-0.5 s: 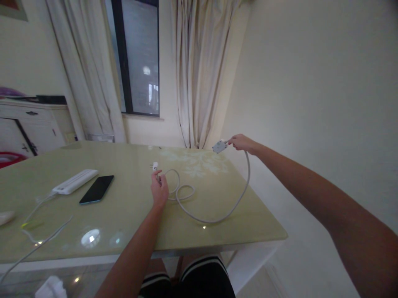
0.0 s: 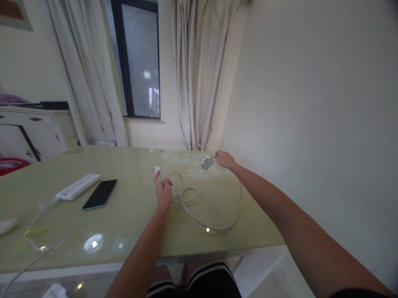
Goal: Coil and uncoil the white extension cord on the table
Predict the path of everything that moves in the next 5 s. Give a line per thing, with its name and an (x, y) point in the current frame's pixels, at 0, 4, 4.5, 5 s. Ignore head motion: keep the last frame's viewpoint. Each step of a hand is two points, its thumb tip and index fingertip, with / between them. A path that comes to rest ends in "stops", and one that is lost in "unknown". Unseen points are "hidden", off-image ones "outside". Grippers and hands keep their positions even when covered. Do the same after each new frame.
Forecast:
white extension cord with plug and socket block: (198, 201) (194, 203) (195, 158) (189, 170)
right hand: (216, 156)/(215, 158) (355, 4)/(330, 12) (235, 140)/(237, 141) (195, 174)/(191, 181)

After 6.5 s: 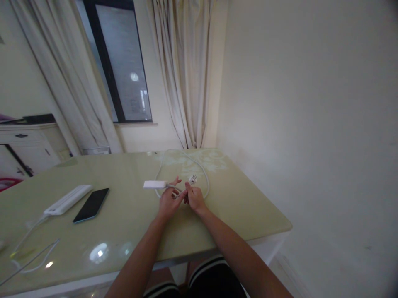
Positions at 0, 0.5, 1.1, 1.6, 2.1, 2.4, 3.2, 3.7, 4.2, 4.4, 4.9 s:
white extension cord with plug and socket block: (178, 176) (177, 178) (174, 179) (173, 181) (174, 187) (169, 188) (181, 176) (191, 167) (175, 175) (183, 178) (182, 182)
left hand: (185, 191)/(180, 179) (183, 188)/(180, 189) (178, 185)/(175, 188) (175, 185)/(171, 183) (167, 184)/(173, 187) (151, 177)/(152, 181) unknown
right hand: (186, 182)/(184, 199) (188, 181)/(184, 194) (180, 195)/(182, 178) (184, 195)/(180, 191) (176, 205)/(169, 204) (183, 206)/(179, 204) unknown

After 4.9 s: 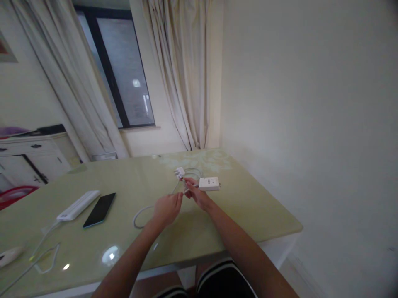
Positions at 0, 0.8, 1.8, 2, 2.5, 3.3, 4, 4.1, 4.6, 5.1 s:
white extension cord with plug and socket block: (185, 185) (183, 188) (184, 187) (183, 187) (182, 187) (180, 188) (176, 188) (176, 188) (177, 189) (176, 193)
left hand: (183, 194)/(180, 202) (188, 191)/(188, 190) (189, 200)/(191, 198) (188, 201)/(193, 197) (189, 196)/(190, 192) (193, 203)/(193, 195) (169, 187)/(175, 191) (167, 187)/(175, 190) (174, 187)/(183, 190) (163, 185)/(167, 192)
right hand: (187, 184)/(181, 181) (189, 180)/(187, 181) (188, 182)/(191, 179) (191, 180)/(189, 185) (189, 182)/(188, 191) (186, 186)/(189, 196) (185, 187)/(183, 193) (184, 188)/(182, 189) (184, 193)/(182, 187) (198, 197)/(197, 196)

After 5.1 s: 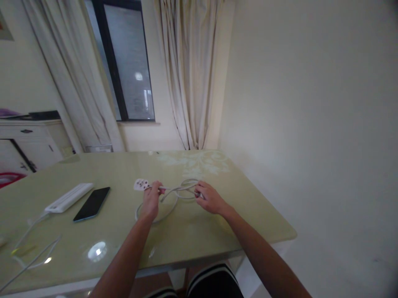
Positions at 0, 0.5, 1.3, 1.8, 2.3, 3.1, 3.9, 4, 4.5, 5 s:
white extension cord with plug and socket block: (175, 191) (210, 199) (213, 203) (186, 199) (182, 168) (185, 180) (183, 181) (185, 181) stops
left hand: (162, 182)/(166, 190) (118, 171)/(118, 174) (111, 168)/(108, 181) (96, 160)/(102, 163) (171, 172)/(173, 167) (182, 190)/(184, 179) (177, 191)/(177, 196) (178, 191)/(179, 199) (182, 185)/(186, 199) (180, 186)/(185, 200)
right hand: (196, 197)/(195, 196) (261, 204)/(258, 205) (282, 200)/(283, 201) (260, 157)/(265, 164) (195, 170)/(199, 178) (183, 193)/(187, 198) (185, 188)/(183, 187) (185, 187)/(184, 191) (188, 184)/(184, 188) (190, 183)/(189, 187)

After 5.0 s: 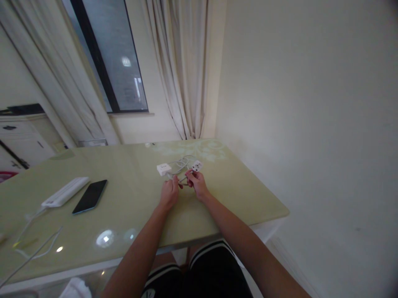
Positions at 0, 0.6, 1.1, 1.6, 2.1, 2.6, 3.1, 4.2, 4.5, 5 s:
white extension cord with plug and socket block: (180, 167) (181, 168) (185, 166) (184, 168) (185, 172) (186, 174) (182, 170) (174, 169) stops
left hand: (176, 176)/(182, 188) (175, 176)/(177, 187) (172, 178)/(170, 182) (171, 180)/(172, 169) (179, 184)/(181, 175) (187, 188)/(191, 179) (167, 171)/(169, 170) (154, 169)/(158, 171) (165, 170)/(158, 171) (159, 174)/(156, 175)
right hand: (186, 172)/(186, 176) (178, 182)/(184, 177) (192, 168)/(198, 166) (185, 177)/(191, 171) (194, 167)/(195, 170) (192, 167)/(193, 173) (201, 162)/(199, 166) (185, 170)/(186, 172) (182, 173)/(184, 174) (178, 178)/(178, 179)

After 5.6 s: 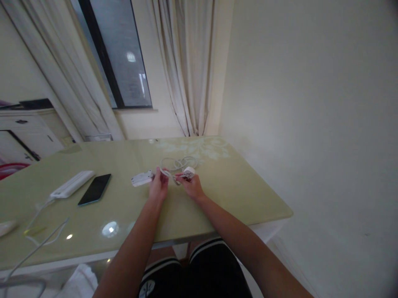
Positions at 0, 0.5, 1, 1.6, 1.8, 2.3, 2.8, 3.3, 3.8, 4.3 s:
white extension cord with plug and socket block: (173, 169) (172, 172) (172, 171) (159, 178) (161, 179) (173, 152) (178, 176) (183, 179) (189, 179) (187, 174)
left hand: (160, 166)/(161, 169) (153, 163)/(151, 169) (151, 153)/(147, 157) (146, 153)/(134, 159) (148, 152)/(139, 156) (149, 140)/(142, 142) (168, 166)/(168, 165) (178, 169)/(182, 177) (185, 174)/(183, 178) (188, 183)/(190, 178)
right hand: (176, 177)/(175, 176) (190, 181)/(183, 179) (225, 180)/(220, 183) (226, 205)/(220, 221) (237, 197)/(232, 211) (245, 128)/(237, 134) (197, 169)/(199, 169) (196, 176)/(193, 165) (202, 166)/(199, 163) (206, 163)/(203, 162)

